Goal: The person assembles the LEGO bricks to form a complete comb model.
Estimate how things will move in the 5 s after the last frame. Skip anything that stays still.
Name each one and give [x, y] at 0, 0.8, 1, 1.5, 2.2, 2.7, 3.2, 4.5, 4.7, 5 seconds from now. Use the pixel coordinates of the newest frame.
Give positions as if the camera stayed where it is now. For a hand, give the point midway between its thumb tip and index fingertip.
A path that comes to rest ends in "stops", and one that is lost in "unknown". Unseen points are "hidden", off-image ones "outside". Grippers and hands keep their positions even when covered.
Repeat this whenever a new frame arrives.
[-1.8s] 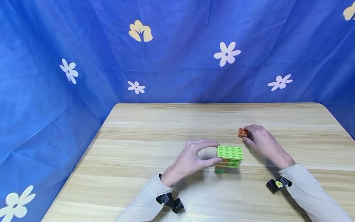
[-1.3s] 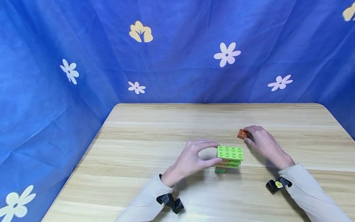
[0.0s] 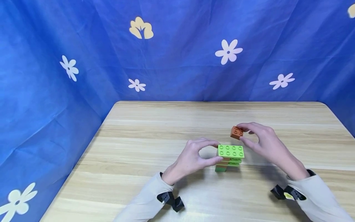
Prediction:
small orange-brown square brick: [236, 133] [231, 139] [228, 143] [226, 146] stops
right hand: [231, 132] [225, 140] [222, 144] [219, 146] [218, 149] [215, 150] [214, 150] [215, 150] [217, 148] [236, 138]

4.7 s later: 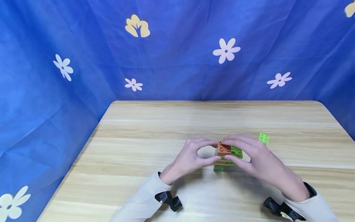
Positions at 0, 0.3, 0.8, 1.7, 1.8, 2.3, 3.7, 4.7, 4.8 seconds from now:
lime green flat 2x4 plate: [264, 139] [264, 139] [264, 139] [264, 143] [264, 144] [264, 143] [263, 143] [254, 136] [253, 136]
right hand: [216, 149] [234, 138] [248, 134] [256, 140] [256, 141] [255, 142] [253, 142] [245, 136] [245, 136]

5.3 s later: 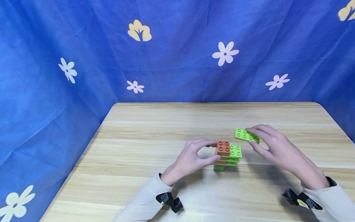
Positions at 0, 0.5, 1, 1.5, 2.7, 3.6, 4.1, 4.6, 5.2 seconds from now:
lime green flat 2x4 plate: [247, 136] [243, 138] [238, 140] [232, 143] stops
left hand: [210, 152] [210, 151] [210, 152] [211, 149] [212, 144] stops
right hand: [239, 135] [234, 137] [230, 141] [224, 144] [223, 145] [221, 147] [222, 147] stops

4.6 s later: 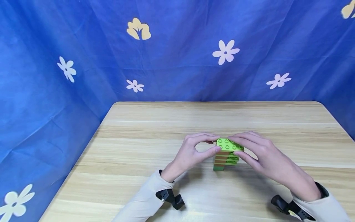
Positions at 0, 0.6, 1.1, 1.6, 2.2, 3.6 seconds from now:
small orange-brown square brick: [222, 154] [223, 153] [222, 153] [222, 149] [221, 141] hidden
lime green flat 2x4 plate: [230, 145] [230, 145] [230, 145] [229, 141] [228, 133] hidden
left hand: [211, 145] [210, 146] [207, 152] [207, 149] [207, 144] unknown
right hand: [222, 145] [224, 146] [226, 147] [225, 144] [225, 138] unknown

